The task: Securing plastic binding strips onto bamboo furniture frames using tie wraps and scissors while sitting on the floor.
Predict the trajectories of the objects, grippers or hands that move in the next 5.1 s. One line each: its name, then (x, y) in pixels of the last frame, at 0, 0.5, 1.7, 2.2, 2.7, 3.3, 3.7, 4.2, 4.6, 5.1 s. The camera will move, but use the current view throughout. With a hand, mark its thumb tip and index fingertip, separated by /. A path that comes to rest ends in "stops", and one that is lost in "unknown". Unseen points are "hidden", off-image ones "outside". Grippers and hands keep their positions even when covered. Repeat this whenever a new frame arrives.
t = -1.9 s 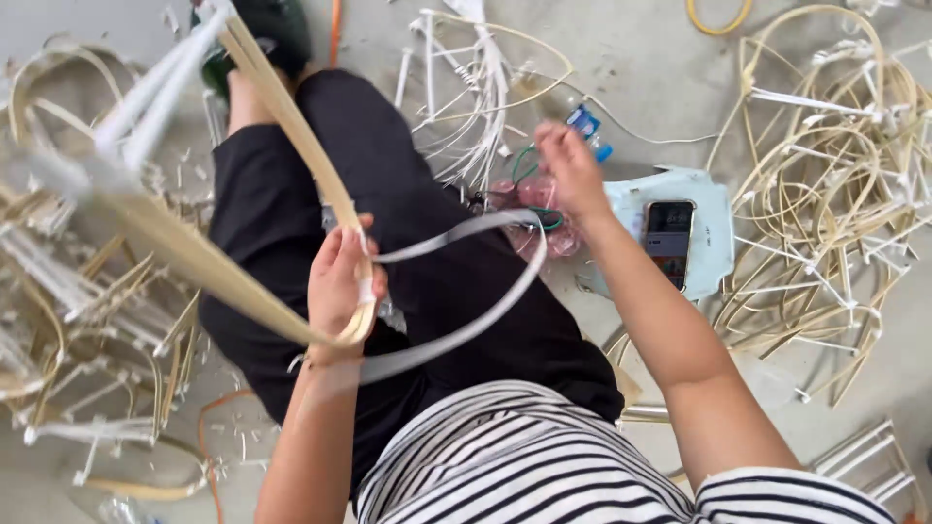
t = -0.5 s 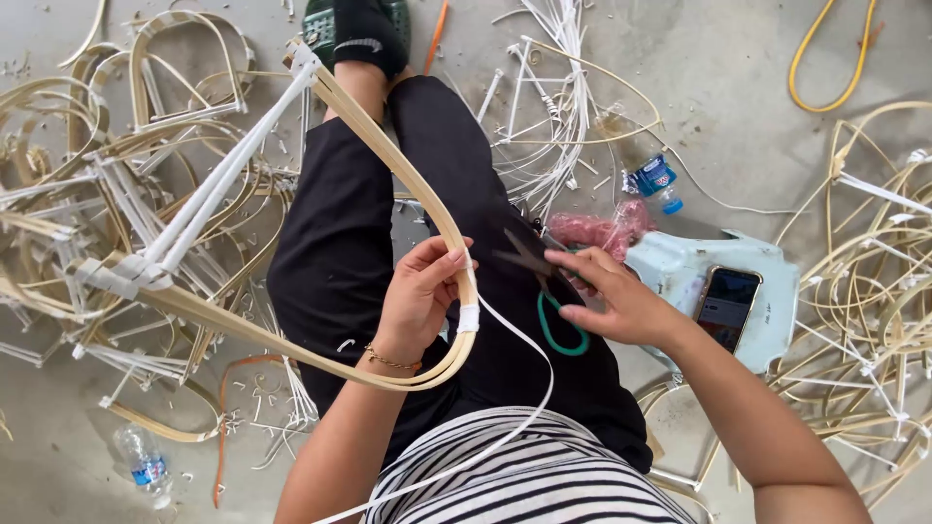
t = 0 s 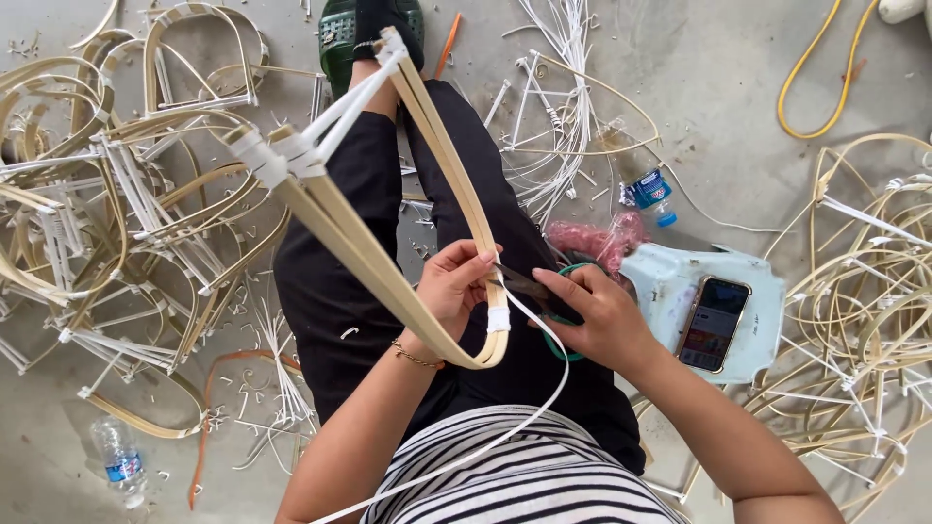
U-shaped bamboo frame with white crossbars: (473, 233) (382, 174) (497, 284) (446, 284) (411, 301) (423, 273) (419, 274) (415, 276) (400, 283) (399, 283)
white plastic binding strip: (561, 378) hidden (567, 376) (502, 269) (536, 273) (539, 179) (516, 183) (518, 339) (520, 356) (516, 356)
green-handled scissors: (546, 303) (590, 237) hidden (570, 344) hidden hidden hidden hidden hidden hidden
left hand: (487, 252)/(496, 250) (440, 240)/(421, 209) (499, 323)/(472, 304) (400, 311)/(416, 310) (361, 322)/(373, 329) (392, 274)/(392, 291) (381, 276)/(394, 300) (388, 289)/(402, 292) (389, 308)/(397, 274) (390, 305)/(399, 276)
right hand: (536, 327)/(538, 274) (585, 258)/(598, 223) (533, 301)/(527, 298) (856, 205)/(839, 239) (429, 202)/(422, 198) (434, 227)/(426, 225) (443, 222)/(435, 217) (433, 316)/(441, 312) (408, 316)/(411, 324) (403, 316)/(405, 322)

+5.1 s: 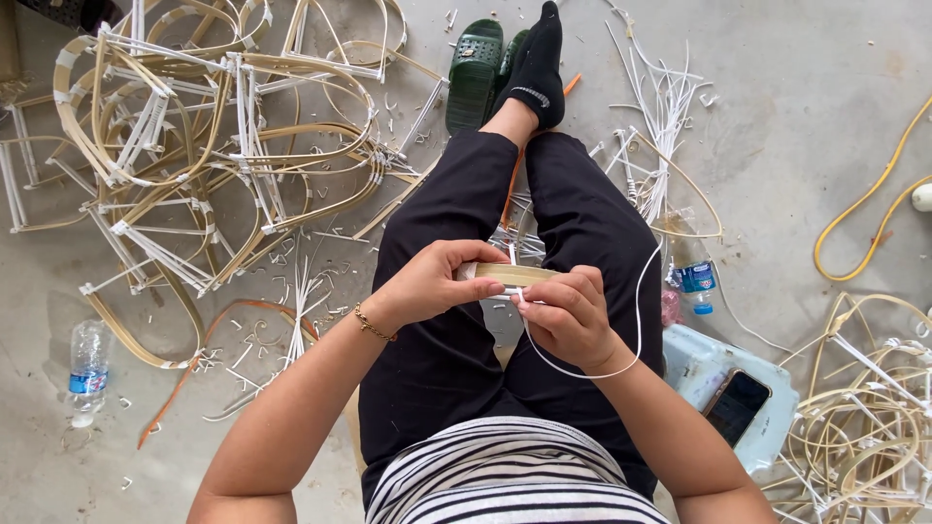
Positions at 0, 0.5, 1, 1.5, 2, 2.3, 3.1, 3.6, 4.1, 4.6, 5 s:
U-shaped bamboo frame with white crossbars: (513, 274) (514, 276) (531, 295) (527, 289) (505, 267) (522, 270) (527, 298) (527, 289) (535, 299) (530, 285) (529, 296)
white plastic binding strip: (619, 371) (620, 370) (504, 174) (496, 278) (504, 279) (507, 374) (461, 187) (504, 294) (522, 153) (509, 295) (570, 325)
left hand: (502, 289)/(510, 268) (503, 288)/(514, 261) (502, 314)/(508, 282) (495, 301)/(490, 291) (497, 281)/(495, 279) (505, 283)/(503, 273) (501, 318)/(506, 286) (499, 300)/(504, 279) (507, 316)/(516, 280) (505, 295)/(508, 274) (504, 312)/(513, 287)
right hand: (512, 303)/(522, 308) (512, 306)/(524, 308) (501, 246)/(516, 255) (525, 273)/(525, 285) (519, 293)/(516, 275) (502, 329)/(507, 320) (493, 250)/(506, 265) (512, 325)/(506, 322) (516, 235)/(525, 253) (514, 323)/(514, 319) (527, 248)/(533, 253)

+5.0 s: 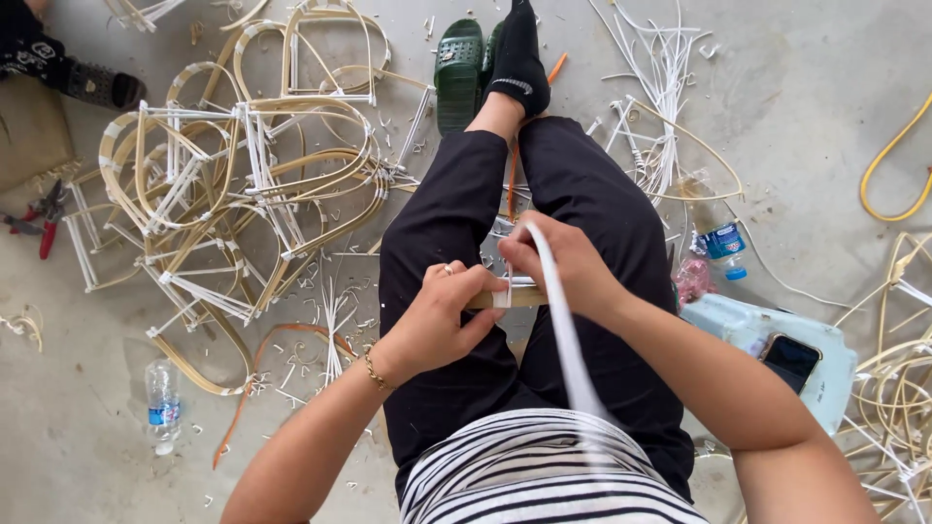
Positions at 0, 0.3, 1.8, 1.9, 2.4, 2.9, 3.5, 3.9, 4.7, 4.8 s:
U-shaped bamboo frame with white crossbars: (517, 297) (520, 286) (524, 263) (526, 262) (511, 253) (515, 256) (524, 261) (547, 282) (544, 287) (536, 285)
white plastic binding strip: (561, 320) (477, 199) (509, 248) (511, 247) (566, 239) (485, 277) (500, 265) (527, 268) (552, 244) (524, 221)
left hand: (495, 317)/(498, 291) (468, 292)/(502, 276) (467, 285)/(492, 288) (467, 284)/(493, 284) (471, 278)/(495, 279) (469, 279)/(495, 281) (469, 279)/(495, 282) (474, 279)/(493, 296) (476, 267)/(499, 266) (463, 263)/(484, 261)
right hand: (504, 251)/(514, 254) (484, 253)/(500, 267) (486, 267)/(493, 259) (485, 271)/(493, 263) (485, 280)/(488, 263) (485, 281)/(485, 264) (485, 282)/(487, 268) (492, 281)/(491, 272) (491, 300)/(492, 281) (516, 317)/(522, 305)

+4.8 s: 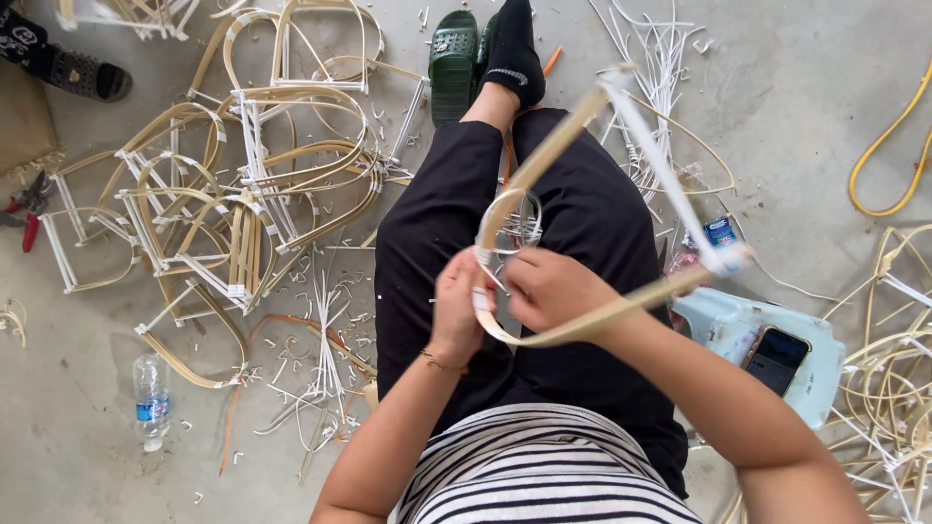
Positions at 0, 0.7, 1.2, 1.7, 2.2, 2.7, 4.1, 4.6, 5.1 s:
U-shaped bamboo frame with white crossbars: (539, 277) (453, 240) (487, 200) (542, 233) (555, 236) (528, 252) (521, 336) (559, 373) (560, 362)
white plastic binding strip: (527, 211) (544, 213) (595, 300) (622, 363) (656, 361) (557, 253) hidden hidden hidden
green-handled scissors: (667, 278) (667, 278) (676, 278) (642, 298) (622, 333) (627, 291) hidden (655, 292) (655, 292)
left hand: (465, 255)/(486, 253) (497, 248)/(513, 245) (502, 248)/(515, 246) (555, 268)/(561, 255) (581, 267)/(581, 270) (530, 256)/(528, 231) (432, 262)/(466, 238) (588, 394)/(579, 387) (565, 368)/(563, 364)
right hand: (519, 308)/(525, 296) (537, 287)/(534, 299) (655, 308)/(648, 310) (641, 309)/(661, 291) (605, 349)/(624, 302) (631, 299)/(648, 259) (602, 343)/(592, 302) (616, 384)/(612, 401) (584, 367)/(576, 375)

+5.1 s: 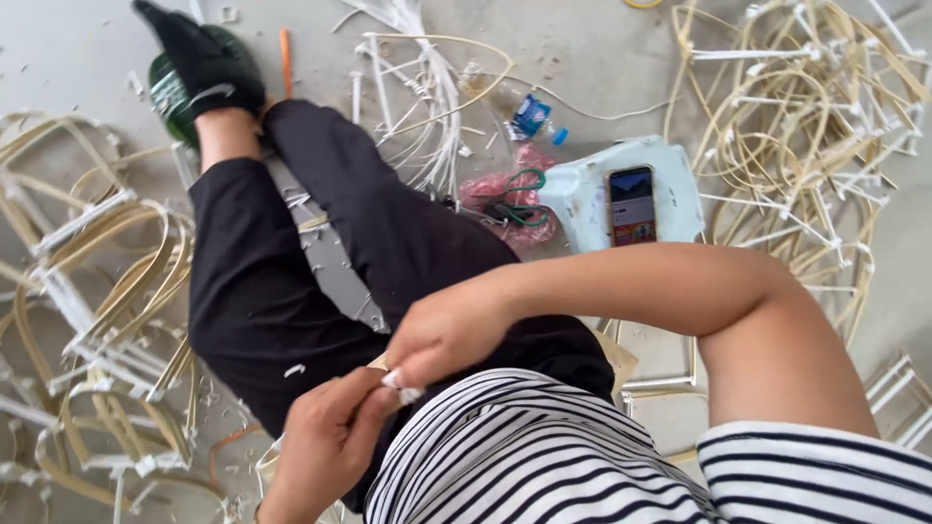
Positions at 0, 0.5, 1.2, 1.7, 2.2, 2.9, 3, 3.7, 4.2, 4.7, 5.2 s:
U-shaped bamboo frame with white crossbars: (382, 381) (336, 398) (232, 416) (291, 418) (322, 485) (400, 467) (408, 462) (382, 486) (312, 442) (340, 514) (296, 519)
red-handled pruning shears: (449, 222) (449, 222) (449, 222) (549, 204) (412, 302) (415, 382) (416, 381) (417, 332) (372, 259) (437, 354) (367, 393)
left hand: (386, 387)/(387, 381) (236, 390)/(221, 364) (233, 383)/(253, 368) (289, 349)/(316, 324) (305, 370)/(315, 334) (333, 388)/(354, 373) (339, 387)/(357, 377) (357, 361)/(373, 351) (170, 454)/(157, 404) (259, 400)/(263, 373) (345, 497)/(346, 494)
right hand: (402, 374)/(417, 374) (512, 236)/(513, 237) (493, 224)/(491, 211) (571, 198)/(566, 187) (463, 334)/(431, 255) (471, 420)/(409, 350) (472, 419)/(411, 350) (455, 346)/(427, 319) (381, 335)/(363, 294) (484, 362)/(430, 310) (377, 473)/(405, 458)

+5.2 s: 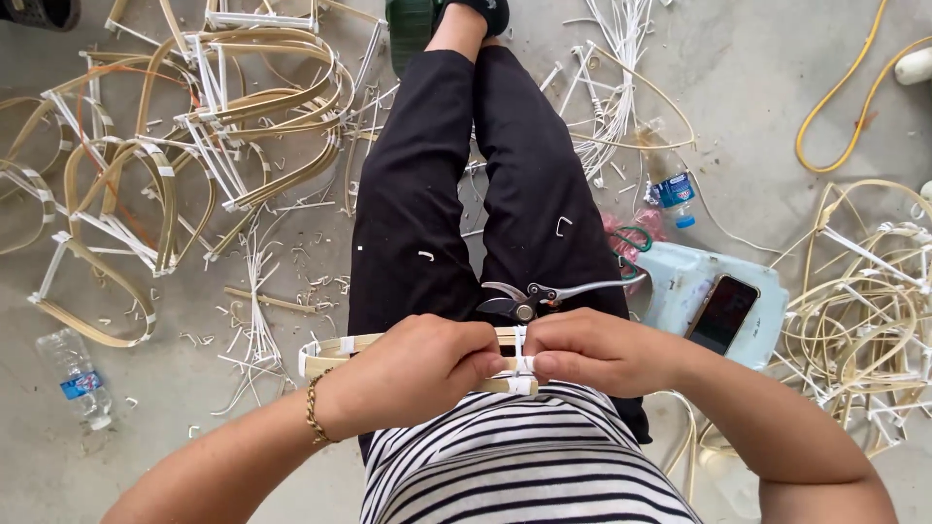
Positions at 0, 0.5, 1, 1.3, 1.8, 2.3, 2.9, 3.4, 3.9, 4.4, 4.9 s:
U-shaped bamboo frame with white crossbars: (430, 357) (407, 363) (435, 337) (446, 321) (463, 385) (487, 391) (468, 395) (270, 187) (327, 235) hidden hidden
red-handled pruning shears: (546, 298) (546, 298) (550, 325) (586, 328) (579, 314) (583, 321) (569, 289) (627, 228) hidden hidden hidden
left hand: (499, 364)/(483, 365) (511, 379)/(502, 367) (506, 325)/(502, 273) (460, 238)/(463, 207) (491, 257)/(513, 255) (508, 280)/(524, 276) (499, 271)/(516, 272) (111, 169)/(131, 170) (130, 154)/(112, 114) (438, 153)/(447, 133) (792, 502)/(763, 470)
right hand: (540, 362)/(543, 371) (532, 370)/(550, 391) (561, 343)/(560, 299) (621, 354)/(618, 297) (587, 386)/(573, 292) (587, 396)/(570, 299) (569, 337)/(566, 303) (610, 245)/(629, 235) (578, 224)/(586, 206) (581, 145)/(583, 145) (602, 152)/(612, 146)

